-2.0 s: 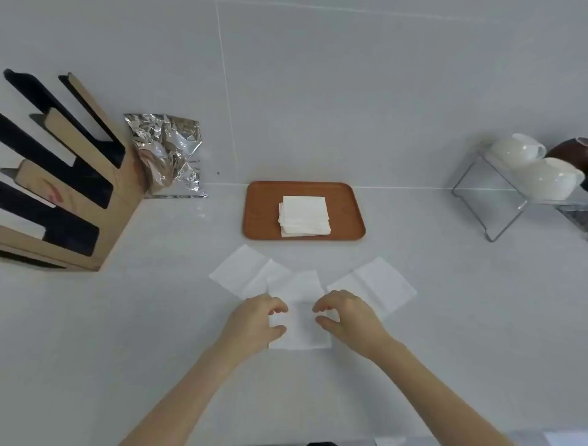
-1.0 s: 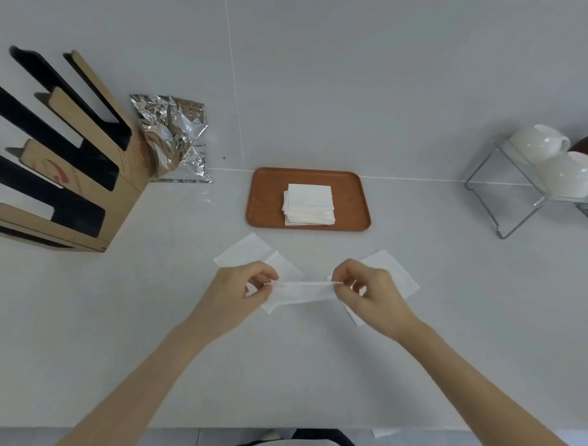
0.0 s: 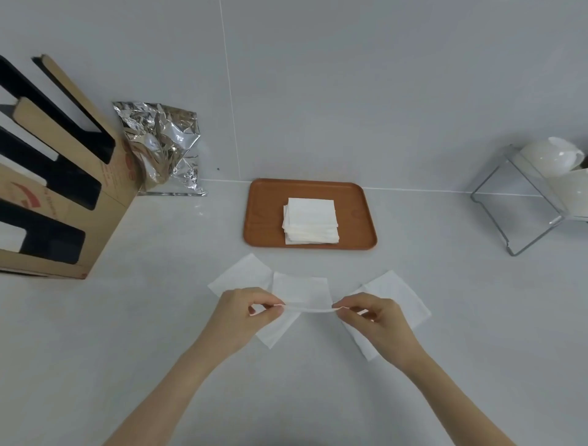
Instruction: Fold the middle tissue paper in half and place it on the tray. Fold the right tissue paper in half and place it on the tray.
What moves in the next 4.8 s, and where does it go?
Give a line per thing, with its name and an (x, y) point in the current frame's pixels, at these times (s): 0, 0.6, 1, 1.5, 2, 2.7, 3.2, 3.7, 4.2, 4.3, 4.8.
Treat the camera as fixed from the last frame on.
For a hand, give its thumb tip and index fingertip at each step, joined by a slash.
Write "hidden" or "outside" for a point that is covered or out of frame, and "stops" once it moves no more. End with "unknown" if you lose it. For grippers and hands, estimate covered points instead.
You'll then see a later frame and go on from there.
white tissue paper: (302, 295) (302, 300) (301, 301) (301, 302) (307, 284) (313, 206) (311, 213) stops
white tissue paper: (393, 303) (393, 303) (393, 303) (393, 303) (393, 303) (393, 303) (393, 303) (393, 303) (381, 318) (376, 313) (356, 232)
left hand: (281, 308)/(287, 311) (277, 283)/(281, 282) (278, 287)/(279, 274) (280, 318)/(281, 311) (280, 283)/(287, 283) (292, 193)/(296, 193) (299, 191)/(292, 186) (391, 252)/(391, 254) (390, 274)/(388, 274) (383, 269)/(382, 270) (331, 228)/(340, 216)
right hand: (339, 312)/(334, 310) (327, 284)/(322, 285) (327, 284)/(326, 266) (329, 328)/(328, 325) (333, 292)/(332, 290) (331, 195)/(331, 193) (340, 196)/(342, 195) (410, 278)/(407, 274) (418, 303)/(418, 304) (413, 295)/(413, 295) (380, 233)/(384, 230)

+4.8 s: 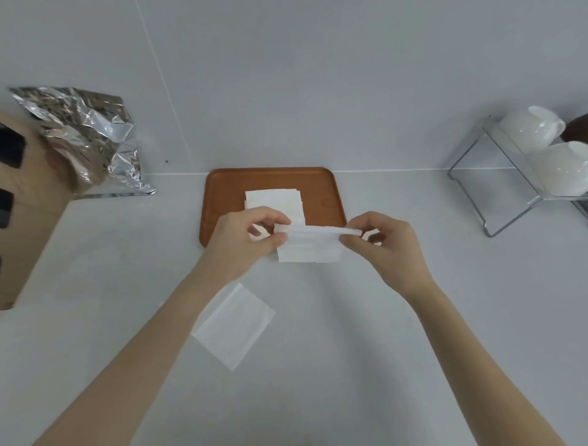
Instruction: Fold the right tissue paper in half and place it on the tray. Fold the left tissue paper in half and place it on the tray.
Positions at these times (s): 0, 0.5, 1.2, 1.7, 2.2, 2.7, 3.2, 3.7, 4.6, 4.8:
white tissue paper: (312, 243) (303, 301) (303, 286) (304, 285) (292, 256) (273, 200) stops
white tissue paper: (229, 322) (229, 322) (229, 322) (229, 322) (229, 322) (229, 322) (229, 322) (229, 322) (234, 297) (251, 248)
left hand: (285, 236)/(293, 225) (273, 315)/(279, 320) (286, 277)/(286, 254) (282, 300)/(284, 296) (267, 237)/(271, 237) (253, 180)/(255, 181) (248, 196)/(250, 189) (269, 297)/(273, 293) (252, 254)/(251, 253) (235, 221)/(236, 205)
right hand: (343, 238)/(345, 236) (329, 323)/(327, 324) (330, 280)/(337, 261) (328, 314)/(327, 312) (320, 236)/(318, 238) (292, 182)/(290, 183) (296, 188)/(295, 178) (245, 338)/(242, 338) (266, 280)/(271, 274) (290, 232)/(286, 215)

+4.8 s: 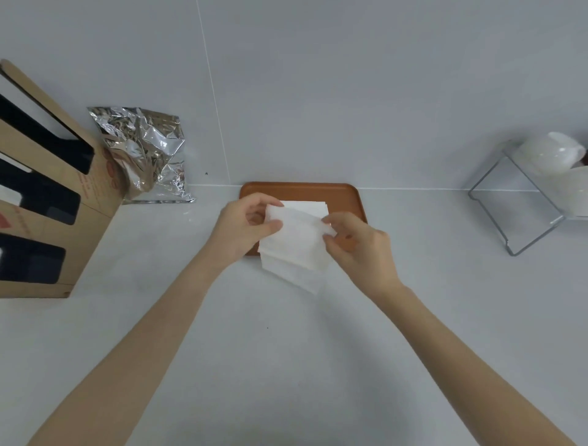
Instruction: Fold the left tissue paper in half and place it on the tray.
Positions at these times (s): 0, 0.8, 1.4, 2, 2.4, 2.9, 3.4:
white tissue paper: (296, 246) (298, 304) (299, 298) (299, 299) (304, 276) (306, 206) (303, 220)
left hand: (279, 224)/(283, 209) (271, 323)/(279, 321) (277, 292)/(279, 273) (278, 327)/(280, 323) (287, 266)/(291, 269) (285, 189)/(289, 190) (284, 206)/(282, 208)
right hand: (328, 236)/(325, 220) (330, 330)/(323, 325) (323, 292)/(322, 272) (327, 324)/(328, 326) (334, 270)/(333, 272) (324, 190)/(323, 188) (322, 207)/(320, 207)

